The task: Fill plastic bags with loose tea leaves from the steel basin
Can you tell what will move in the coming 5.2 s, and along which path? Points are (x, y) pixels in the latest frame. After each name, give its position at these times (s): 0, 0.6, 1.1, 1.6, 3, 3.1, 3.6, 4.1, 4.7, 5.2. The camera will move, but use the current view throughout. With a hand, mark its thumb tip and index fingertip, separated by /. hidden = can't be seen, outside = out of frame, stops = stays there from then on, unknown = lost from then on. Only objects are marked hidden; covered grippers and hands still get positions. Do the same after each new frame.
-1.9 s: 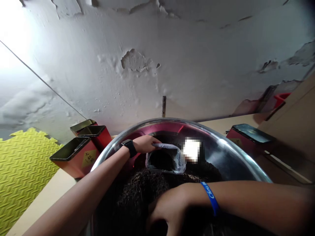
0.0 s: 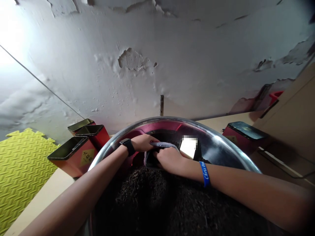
right hand: (159, 160)/(159, 157) (159, 158)/(158, 157) (159, 160)/(158, 159) (159, 161)/(158, 160) (159, 161)/(157, 162) (160, 159)/(159, 160) (153, 157)/(157, 155) (154, 161)/(155, 159) (151, 199)/(153, 194) outside/(155, 217)

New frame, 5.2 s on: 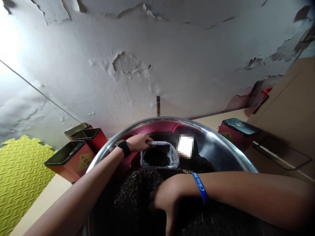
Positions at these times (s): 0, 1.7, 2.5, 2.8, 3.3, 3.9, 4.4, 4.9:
right hand: outside/(153, 216) outside/(154, 223) outside/(157, 228) outside/(160, 230) outside/(160, 229) (156, 225)/(153, 220) (152, 235)/(142, 208) outside/(145, 217)

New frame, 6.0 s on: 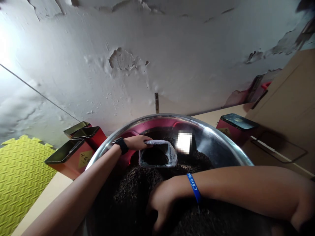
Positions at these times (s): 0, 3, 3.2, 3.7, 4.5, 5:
right hand: outside/(151, 220) (157, 229)/(148, 214) (158, 229)/(150, 216) (161, 221)/(159, 218) (157, 214)/(151, 212) (151, 214)/(148, 211)

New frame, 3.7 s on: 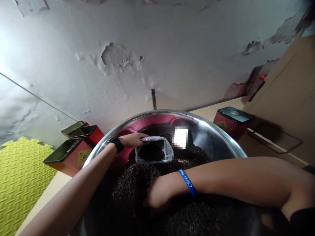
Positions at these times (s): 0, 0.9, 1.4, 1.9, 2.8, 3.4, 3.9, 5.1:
tea tin lined with a clear plastic bag: (154, 150) (154, 152) (154, 152) (153, 152) (153, 150) (153, 151) (150, 142) (151, 146)
left hand: (149, 143)/(152, 140) (147, 145)/(151, 142) (147, 145)/(151, 141) (147, 145)/(152, 141) (147, 145)/(151, 142) (145, 141)/(151, 140) (142, 135)/(138, 140) (144, 139)/(143, 141)
right hand: (158, 213)/(156, 210) (154, 207)/(149, 205) (149, 207)/(146, 205) (146, 204)/(143, 199) (139, 164)/(145, 160) (146, 212)/(137, 195) (153, 228)/(149, 204) (151, 196)/(144, 181)

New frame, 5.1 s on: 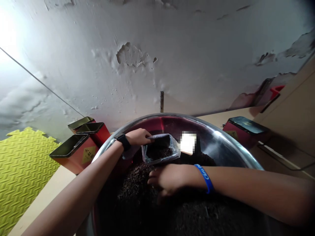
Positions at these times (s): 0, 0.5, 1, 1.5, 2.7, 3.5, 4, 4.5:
right hand: (160, 203)/(152, 186) (158, 217)/(158, 206) (151, 159)/(151, 154) unknown

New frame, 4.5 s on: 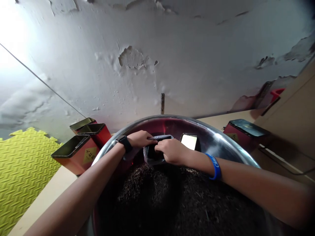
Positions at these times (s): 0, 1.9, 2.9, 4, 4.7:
right hand: (164, 155)/(158, 156) (150, 207)/(144, 190) (154, 153)/(152, 150) outside/(137, 206) (155, 151)/(151, 143)

